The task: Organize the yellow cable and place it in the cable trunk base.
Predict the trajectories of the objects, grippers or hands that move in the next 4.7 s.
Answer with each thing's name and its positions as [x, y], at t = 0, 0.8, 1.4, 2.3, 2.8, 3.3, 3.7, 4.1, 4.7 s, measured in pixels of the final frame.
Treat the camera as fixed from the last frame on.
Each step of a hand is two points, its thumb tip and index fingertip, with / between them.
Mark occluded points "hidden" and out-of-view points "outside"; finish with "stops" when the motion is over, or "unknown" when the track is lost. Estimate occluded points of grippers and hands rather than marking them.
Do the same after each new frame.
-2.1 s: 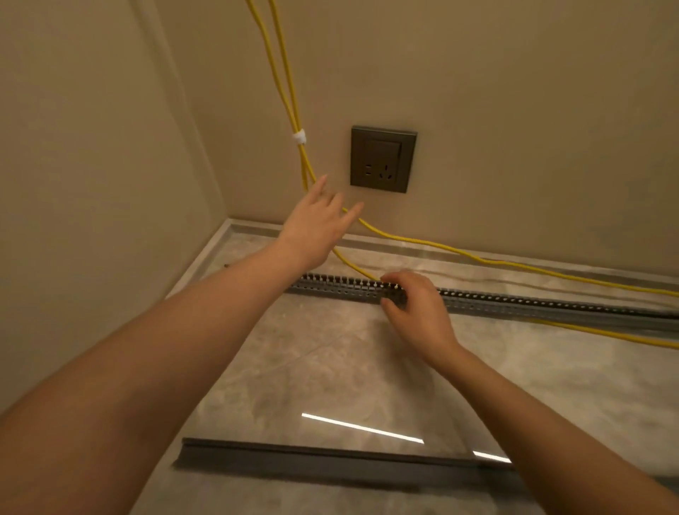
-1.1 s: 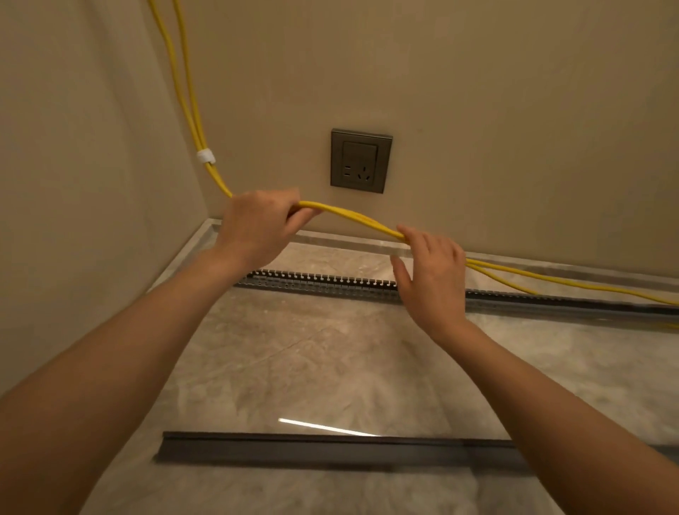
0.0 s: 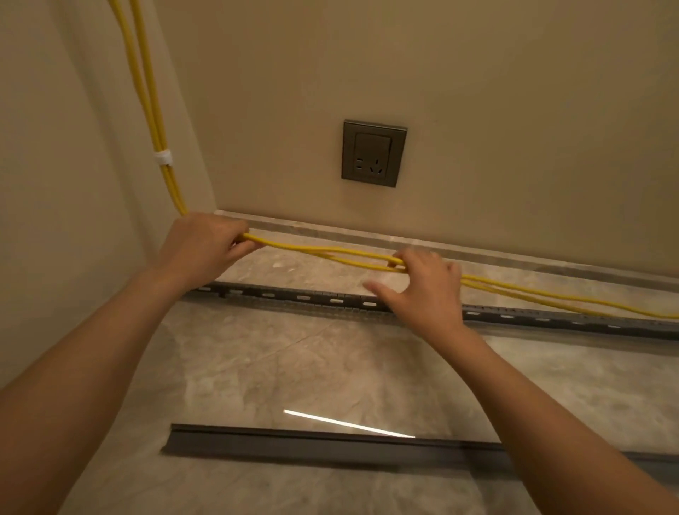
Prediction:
yellow cable bundle: [329, 253] [343, 281] [363, 268] [332, 319] [336, 326] [340, 316] [341, 307] [348, 295] [351, 296]
gray slotted cable trunk base: [467, 314] [493, 320] [475, 322] [480, 365] [494, 367] [480, 347] [484, 339] [489, 328] [482, 330]
left hand: [259, 242]/[233, 248] [281, 262]/[252, 265] [322, 273]/[293, 265] [286, 327]/[267, 313] [299, 343]/[287, 323] [303, 326]/[301, 309] [301, 310]/[302, 302] [308, 294]/[311, 287] [315, 297]/[315, 290]
right hand: [365, 277]/[390, 262] [404, 305]/[422, 299] [432, 262]/[440, 261] [352, 353]/[366, 327] [362, 347]/[388, 343] [370, 323]/[388, 326] [374, 312]/[379, 301] [378, 301]/[385, 294] [399, 299]/[401, 312]

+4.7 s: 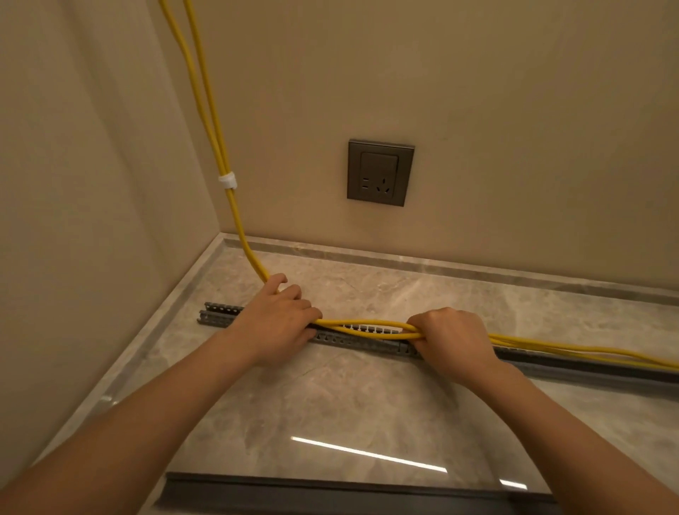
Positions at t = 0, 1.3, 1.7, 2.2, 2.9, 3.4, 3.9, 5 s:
yellow cable bundle: [361, 324] [352, 331] [351, 332] [365, 276] [323, 313] [337, 329] [349, 311] [347, 335]
gray slotted cable trunk base: [504, 358] [493, 367] [509, 373] [511, 366] [499, 370] [513, 372] [508, 367] [514, 369]
left hand: [322, 324]/[322, 316] [291, 342]/[298, 329] [280, 344]/[292, 326] [296, 262]/[290, 267] [239, 298]/[226, 301] [279, 329]/[275, 311] [278, 306]/[282, 310] [256, 323]/[273, 308]
right hand: [412, 325]/[415, 338] [390, 335]/[393, 331] [400, 348]/[411, 338] [403, 328]/[417, 295] [360, 342]/[368, 315] [394, 355]/[409, 339] [406, 314]/[426, 311] [399, 337]/[398, 333]

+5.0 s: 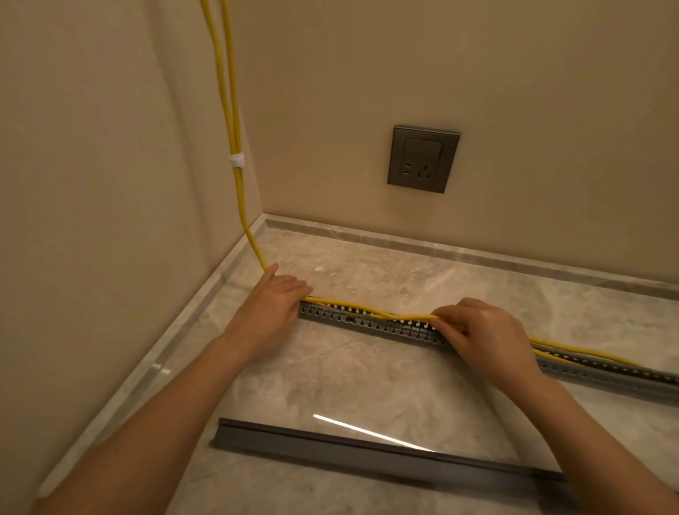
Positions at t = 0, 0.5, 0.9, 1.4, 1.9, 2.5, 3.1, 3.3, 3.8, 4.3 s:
yellow cable bundle: [382, 314] [377, 318] [367, 315] [378, 321] [478, 339] [448, 336] [458, 341] [465, 341] [482, 346] [441, 335]
left hand: [296, 297]/[312, 284] [322, 307]/[322, 275] [323, 303]/[317, 269] [333, 291]/[325, 263] [415, 301]/[403, 276] [410, 305]/[403, 287] [411, 306]/[402, 290] [412, 306]/[402, 290] [442, 315]/[432, 300] [508, 340]/[500, 301]
right hand: [433, 319]/[432, 315] [402, 351]/[397, 317] [379, 347]/[378, 310] [385, 350]/[386, 305] [432, 327]/[422, 298] [467, 347]/[463, 327] [484, 364]/[482, 339] [489, 359]/[485, 338] [514, 344]/[501, 327] [530, 338]/[513, 316]

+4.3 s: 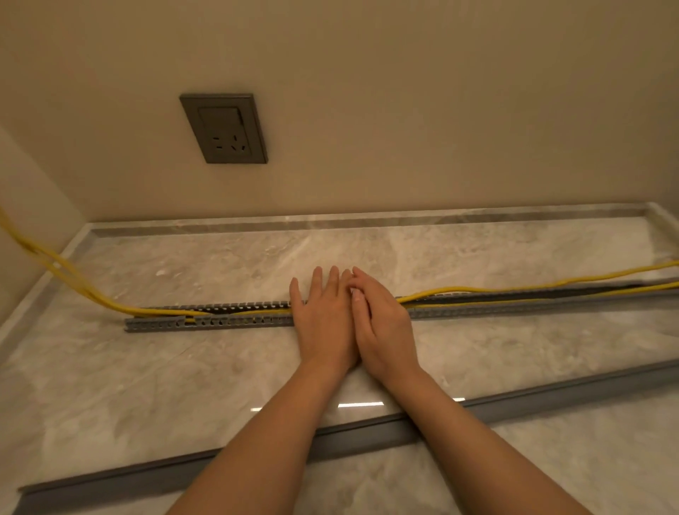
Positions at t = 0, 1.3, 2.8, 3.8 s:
yellow cable bundle: [286, 311] [279, 312] [297, 308] [442, 302]
left hand: [355, 297]/[344, 261] [351, 288]/[345, 274] [418, 294]/[408, 275] [550, 283]/[521, 259]
right hand: [358, 293]/[347, 274] [419, 319]/[413, 288] [447, 294]/[437, 284] [621, 279]/[604, 272]

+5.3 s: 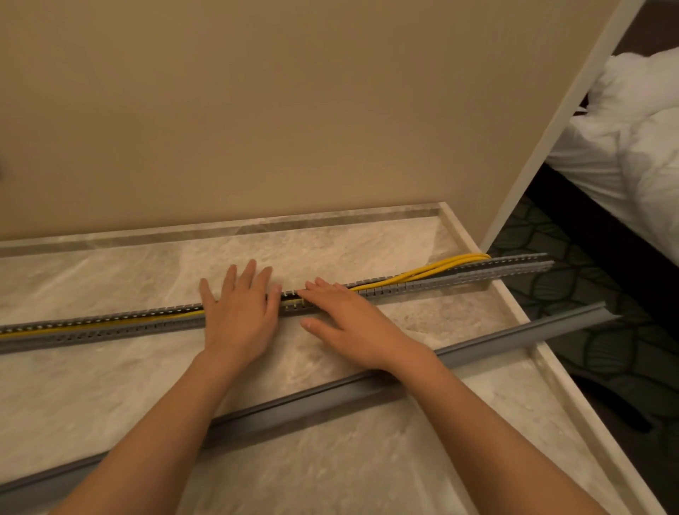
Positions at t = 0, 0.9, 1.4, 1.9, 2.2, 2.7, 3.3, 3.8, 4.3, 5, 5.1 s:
yellow cable bundle: [180, 315] [320, 304] [310, 312] [302, 316] [298, 320] [297, 325] [301, 315] [304, 309] [306, 308] [300, 308] [300, 307]
left hand: [274, 282]/[266, 262] [454, 286]/[439, 248] [423, 297]/[440, 266] [425, 296]/[442, 268] [425, 298]/[441, 269] [423, 300]/[442, 270] [427, 295]/[445, 274] [429, 291]/[446, 272] stops
right hand: [299, 316]/[294, 281] [466, 271]/[451, 246] [452, 286]/[442, 253] [577, 194]/[531, 219] [533, 213]/[494, 268] [508, 224]/[499, 283] [525, 192]/[518, 227] [541, 231]/[544, 243] [542, 235]/[538, 235] [480, 282]/[487, 249] [482, 280]/[486, 251]

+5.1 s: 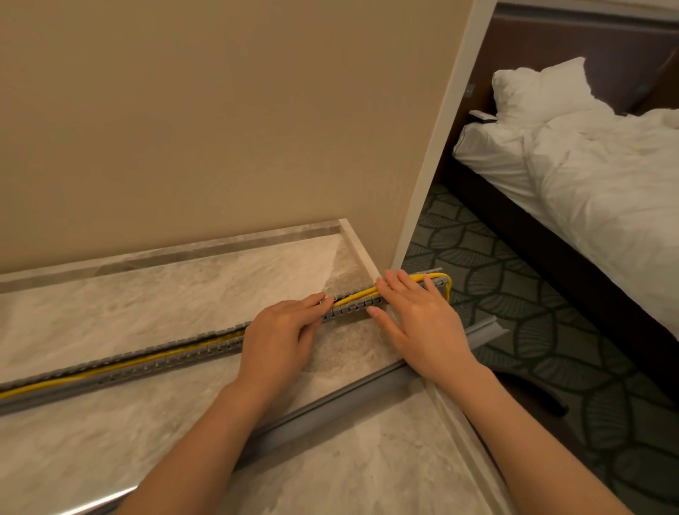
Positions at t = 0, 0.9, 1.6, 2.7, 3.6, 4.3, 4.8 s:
yellow cable bundle: [212, 342] [209, 341] [76, 340] [76, 340] [77, 378] [73, 375] [84, 371]
gray slotted cable trunk base: [154, 360] [154, 360] [154, 360] [154, 360] [128, 369] [120, 371] [115, 369]
left hand: [321, 320]/[333, 299] [319, 316]/[332, 296] [256, 393]/[261, 341] unknown
right hand: [368, 306]/[377, 271] [380, 302]/[393, 268] [317, 343]/[329, 294] unknown

